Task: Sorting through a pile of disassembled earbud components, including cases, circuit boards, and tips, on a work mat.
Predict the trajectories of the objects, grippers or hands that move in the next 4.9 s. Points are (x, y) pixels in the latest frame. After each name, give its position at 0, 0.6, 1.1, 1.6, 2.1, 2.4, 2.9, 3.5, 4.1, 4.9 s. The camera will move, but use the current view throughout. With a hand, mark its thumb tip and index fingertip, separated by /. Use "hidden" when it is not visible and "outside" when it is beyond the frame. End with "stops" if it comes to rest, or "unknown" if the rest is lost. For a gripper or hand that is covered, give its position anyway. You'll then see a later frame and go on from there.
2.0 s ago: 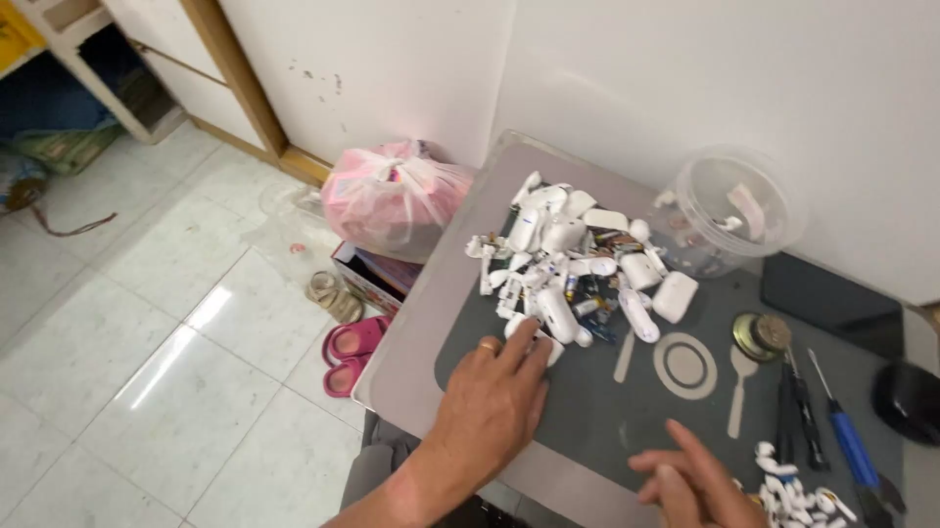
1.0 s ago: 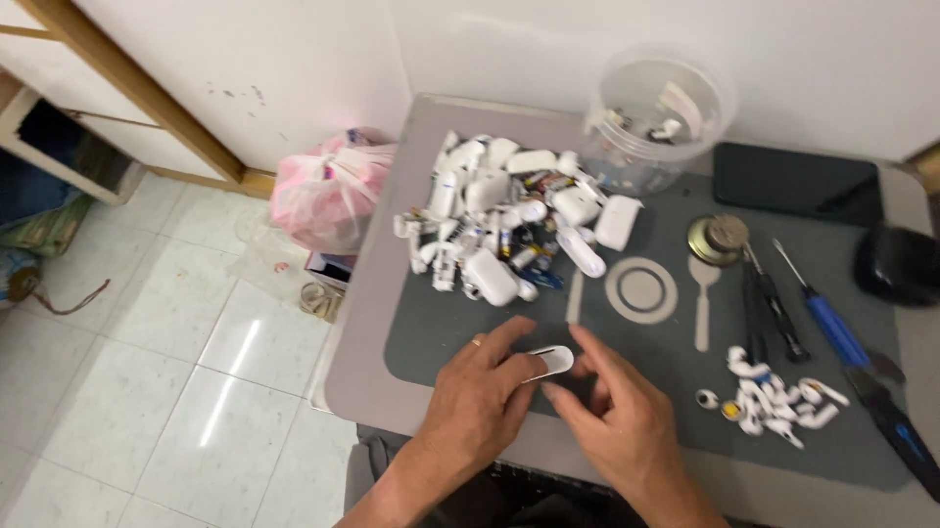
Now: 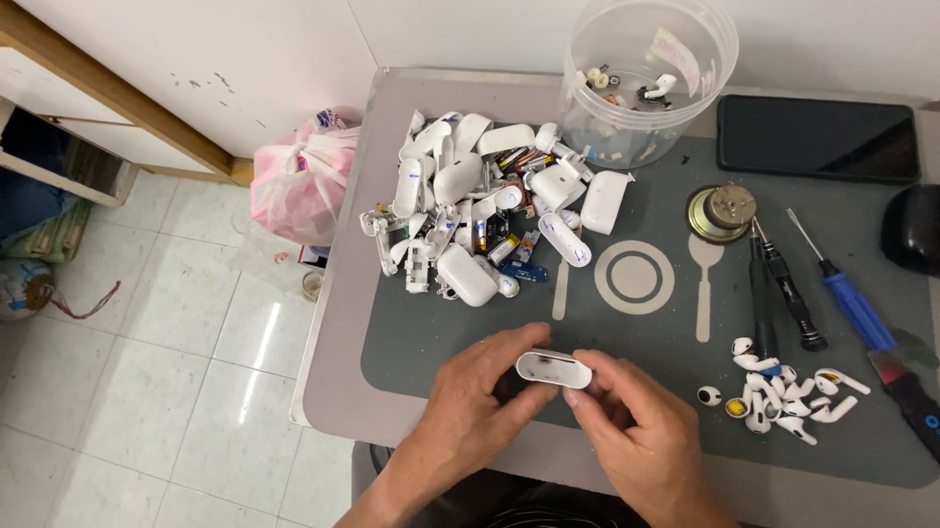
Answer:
hollow white earbud case shell: (554, 368) (552, 372) (564, 381) (560, 384) (575, 385) (577, 384) (579, 383) (621, 367) (633, 368) (635, 368)
rounded white earbud case body: (466, 274) (466, 274) (466, 274) (466, 274) (466, 274) (459, 273) (449, 290) (468, 294) stops
white case insert with blue markings: hidden hidden hidden hidden hidden (497, 289) (496, 282) (551, 368) (577, 375) (577, 375)
left hand: (556, 388)/(547, 330) (522, 379)/(539, 366) (525, 386)/(548, 380) (518, 384)/(549, 371) (530, 381)/(542, 349) (461, 322)/(488, 284) (504, 316)/(507, 314) (565, 429)/(573, 407) (530, 247)/(541, 235) (519, 316)/(523, 298)
right hand: (572, 390)/(574, 359) (572, 389)/(575, 368) (580, 398)/(588, 380) (573, 410)/(580, 394) (578, 392)/(580, 368) (578, 391)/(582, 368) (581, 392)/(585, 366) (621, 387)/(630, 352) (636, 389)/(647, 357) (634, 389)/(647, 354)

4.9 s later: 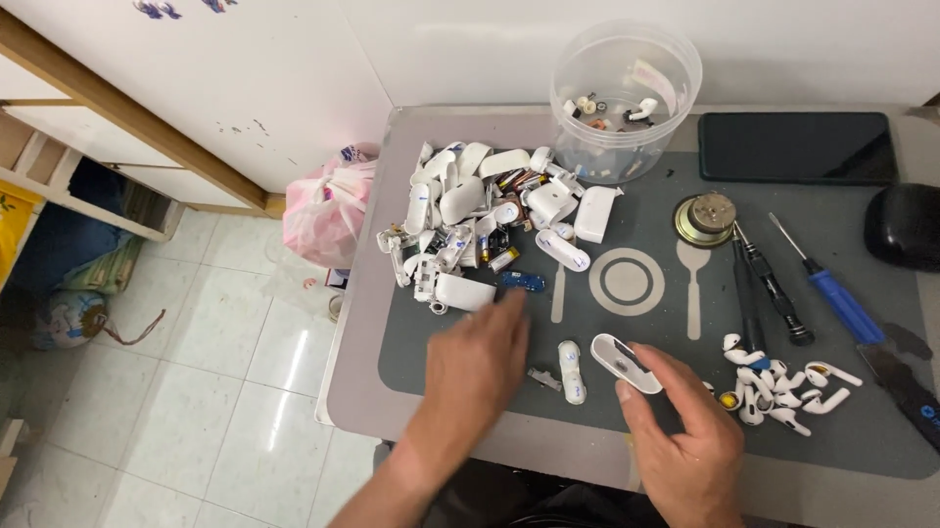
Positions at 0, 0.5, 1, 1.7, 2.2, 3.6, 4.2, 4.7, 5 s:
blue circuit board: (520, 280) (530, 306) (514, 290) stops
small silver and yellow battery: (504, 260) (504, 260) (504, 260) (507, 241) (507, 253) hidden hidden (504, 254) (504, 254)
left hand: (519, 319)/(521, 303) (520, 328)/(523, 320) (499, 275)/(493, 265) (506, 254)/(509, 238) (499, 268)/(498, 248) (508, 231)/(499, 203) (485, 236)/(511, 223) (522, 219)/(524, 219) (491, 198)/(494, 197)

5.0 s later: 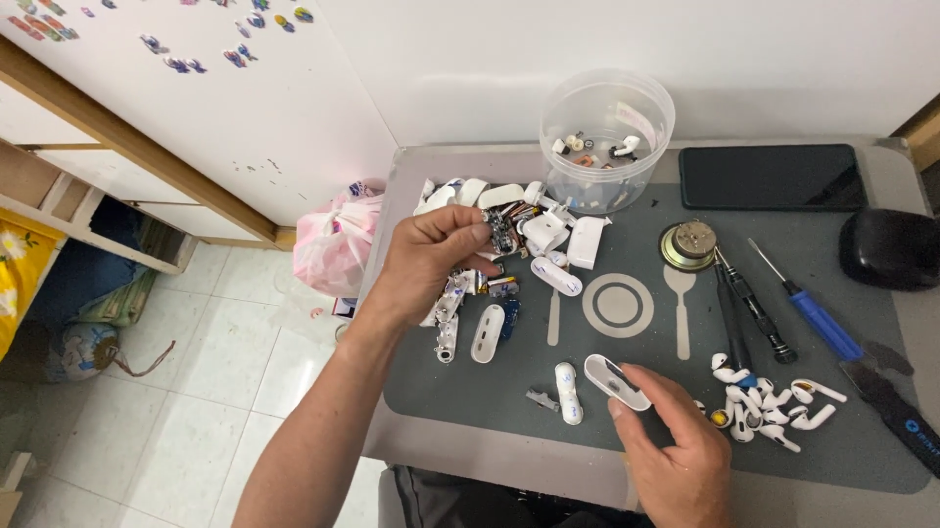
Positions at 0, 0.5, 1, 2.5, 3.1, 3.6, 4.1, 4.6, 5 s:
hollow white earbud case shell: (617, 383) (621, 380) (623, 380) (623, 383) (624, 393) (619, 393) (613, 396) (608, 409) (610, 409)
white case insert with blue markings: (568, 393) (568, 393) (568, 393) (568, 393) (568, 393) (568, 393) (568, 393) (573, 432) (570, 421)
black circuit board: (501, 230) (481, 253) (451, 294) (425, 339) (420, 330) stops
left hand: (487, 231)/(491, 230) (471, 247)/(488, 228) (429, 305)/(429, 279) (425, 357)/(419, 328) (405, 354)/(408, 343) (536, 412)/(531, 381) (545, 436)/(544, 414) (578, 458)/(572, 398) (478, 371)/(449, 347)
right hand: (621, 401)/(624, 369) (620, 401)/(628, 369) (619, 403)/(626, 367) (616, 404)/(622, 372) (618, 402)/(619, 373) (617, 404)/(617, 372) (614, 402)/(612, 376) (605, 408)/(604, 386) (601, 416)/(609, 378)

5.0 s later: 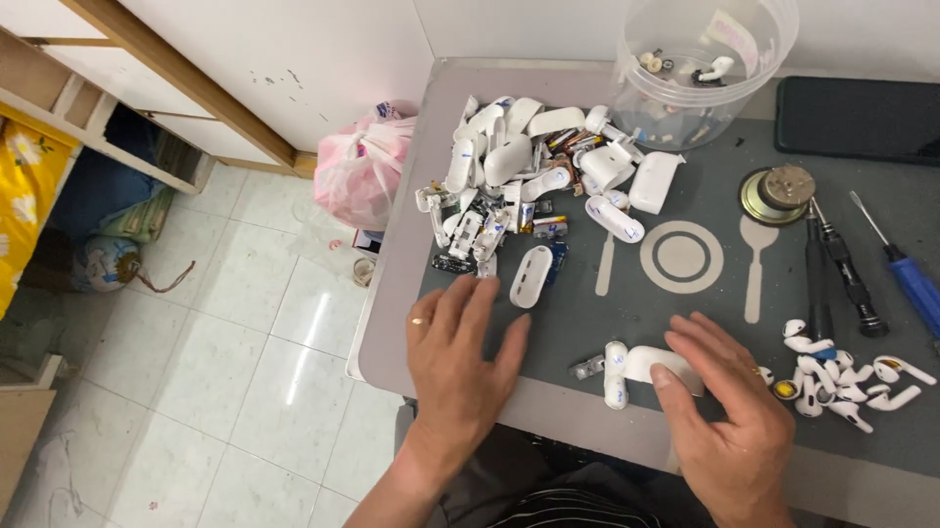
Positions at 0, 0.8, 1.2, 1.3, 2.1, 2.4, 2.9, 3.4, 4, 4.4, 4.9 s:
black circuit board: (452, 264) (452, 264) (445, 273) (447, 278) (446, 287) (444, 288) (443, 286) (443, 284) (439, 293) (430, 279) (445, 279)
left hand: (522, 312)/(494, 283) (442, 308)/(424, 277) (451, 283)/(441, 264) (443, 285)/(443, 275) (428, 297)/(427, 287) (427, 297)/(425, 287) (428, 295)/(424, 287) (429, 297)/(423, 289) (420, 296)/(415, 287) (423, 285)/(422, 280) (439, 279)/(435, 272)
right hand: (656, 372)/(670, 332) (655, 365)/(658, 339) (656, 364)/(657, 340) (656, 363)/(656, 340) (654, 363)/(655, 339) (653, 365)/(655, 337) (654, 365)/(656, 336) (654, 361)/(650, 340) (649, 364)/(653, 338) stops

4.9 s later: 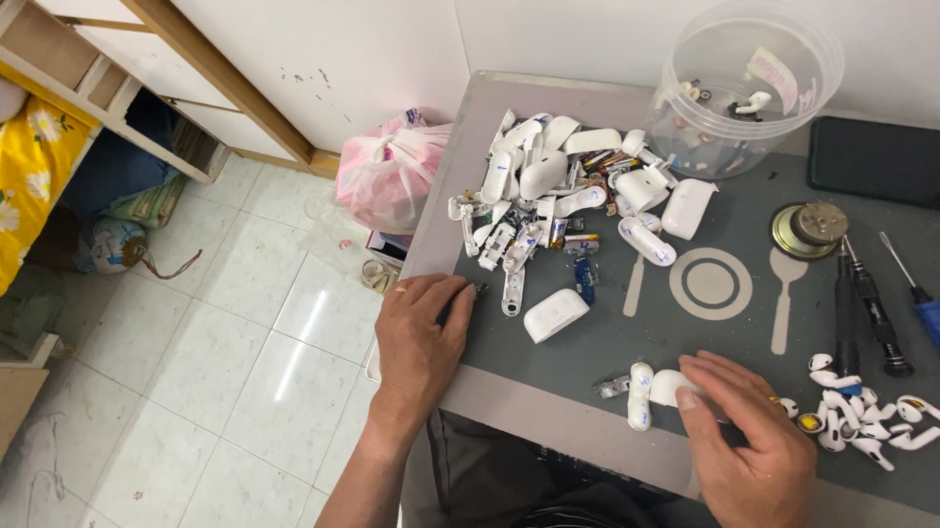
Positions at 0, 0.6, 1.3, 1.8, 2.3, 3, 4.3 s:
white oval lid with blue writing: (495, 177) (495, 177) (495, 177) (496, 182) (475, 172) stops
left hand: (471, 289)/(466, 282) (491, 263)/(484, 269) (488, 260)/(474, 244) (466, 251)/(466, 258) (465, 253)/(456, 230) (456, 210)/(456, 193) (444, 225)/(461, 211)

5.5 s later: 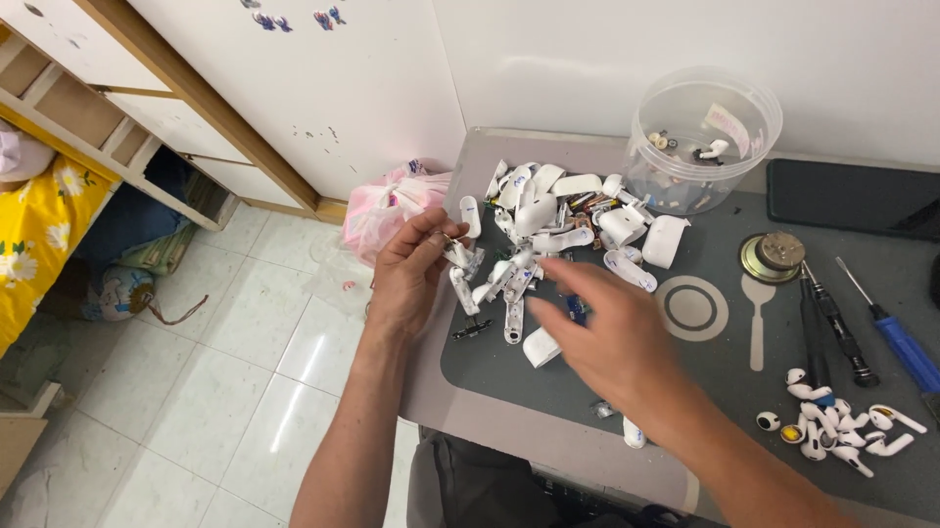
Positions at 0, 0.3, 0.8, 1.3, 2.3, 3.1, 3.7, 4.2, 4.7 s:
white insert with attached circuitry: (457, 249) (476, 244) (450, 229) (482, 261) (588, 333) (583, 352) (444, 252) (475, 253) (475, 253)
white double-cup plastic insert: (479, 269) (480, 269) (518, 252) (542, 252) (570, 275) stops
left hand: (442, 239)/(444, 213) (464, 236)/(467, 210) (437, 225)/(434, 201) (472, 244)/(472, 202) (590, 351)/(595, 320) (601, 358)/(599, 339) (431, 256)/(433, 242) (441, 263)/(441, 248) (513, 291)/(511, 263)
right hand: (536, 300)/(543, 260) (472, 276)/(488, 233) (528, 268)/(525, 243) (535, 263)/(527, 220) (596, 344)/(572, 317) (603, 355)/(587, 326) (764, 358)/(737, 311) outside/(721, 483) (695, 511)/(688, 480)

